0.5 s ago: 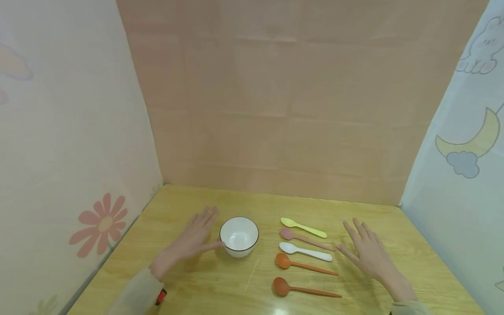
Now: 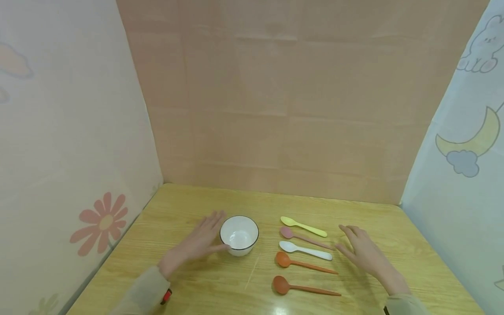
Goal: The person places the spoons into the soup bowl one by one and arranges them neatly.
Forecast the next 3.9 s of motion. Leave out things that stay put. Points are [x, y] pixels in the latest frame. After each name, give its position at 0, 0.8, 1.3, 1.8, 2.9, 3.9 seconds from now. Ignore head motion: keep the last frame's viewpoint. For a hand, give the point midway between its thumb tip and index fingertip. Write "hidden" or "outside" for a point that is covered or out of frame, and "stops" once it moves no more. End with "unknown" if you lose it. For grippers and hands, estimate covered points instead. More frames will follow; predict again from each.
right hand: [344, 238] [338, 234] [333, 232] [331, 232] [324, 232] [321, 233]

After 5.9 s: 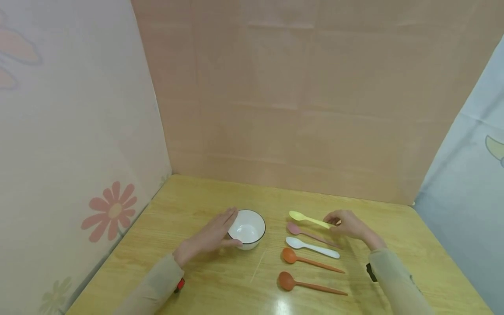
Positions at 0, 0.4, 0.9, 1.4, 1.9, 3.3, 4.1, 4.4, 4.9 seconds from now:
yellow plastic spoon: [312, 220] [309, 218] [303, 216] [296, 214] [286, 215] [269, 219] [263, 225] stops
right hand: [332, 229] [329, 225] [324, 221] [318, 220] [309, 220] [289, 224] [284, 227] [283, 228] [280, 229]

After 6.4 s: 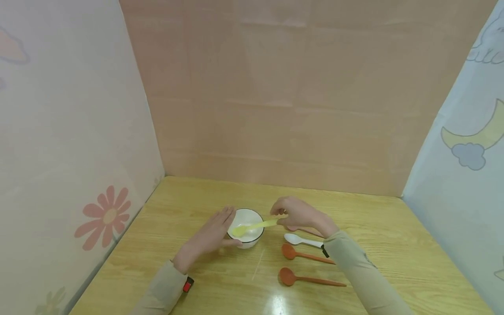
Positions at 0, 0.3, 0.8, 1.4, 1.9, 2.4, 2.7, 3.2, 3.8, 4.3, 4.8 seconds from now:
right hand: [279, 221] [287, 222] [291, 224] [305, 225] [315, 229] [322, 234] [327, 237] [328, 238] stops

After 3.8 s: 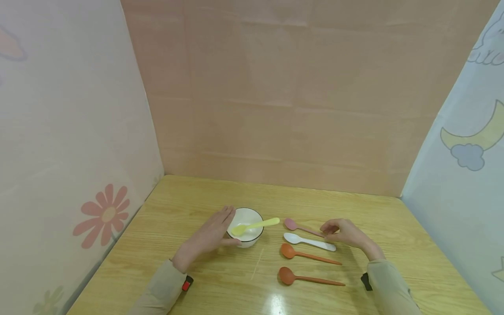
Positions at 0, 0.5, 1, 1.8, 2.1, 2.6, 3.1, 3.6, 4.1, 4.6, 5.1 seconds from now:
pink spoon: [309, 231] [309, 231] [309, 231] [308, 231] [308, 231] [310, 230] [310, 224] [310, 218] [307, 213] [301, 209] [295, 206]
right hand: [328, 238] [328, 239] [327, 240] [328, 240] [328, 240] [329, 239] [331, 233] [330, 225] [327, 218] [323, 214] [316, 210]

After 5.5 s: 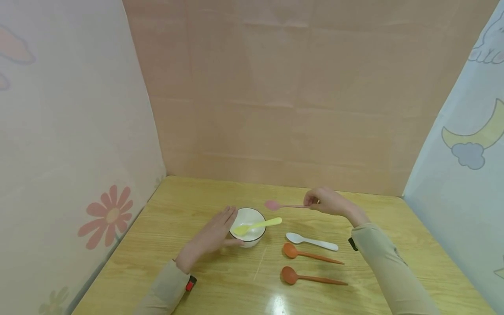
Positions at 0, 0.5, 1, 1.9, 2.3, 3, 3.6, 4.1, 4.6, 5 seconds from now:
pink spoon: [291, 207] [286, 208] [280, 209] [272, 213] [269, 213] [266, 214] [263, 216] [263, 218] stops
right hand: [312, 209] [306, 209] [300, 210] [293, 211] [289, 211] [287, 211] [282, 212] [280, 214] [277, 216] [274, 217]

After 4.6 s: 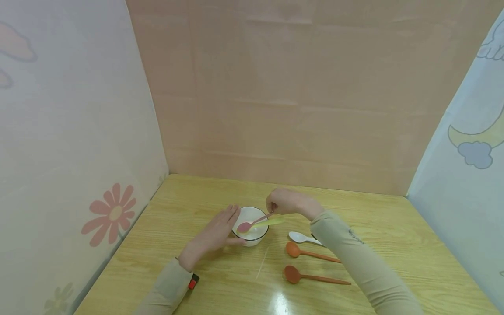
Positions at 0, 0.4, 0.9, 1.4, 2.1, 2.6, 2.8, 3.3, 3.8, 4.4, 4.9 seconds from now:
right hand: [277, 215] [274, 217] [275, 218] [276, 217] [287, 211] [297, 211] [300, 214] [305, 217] [310, 225] [317, 233] [322, 238]

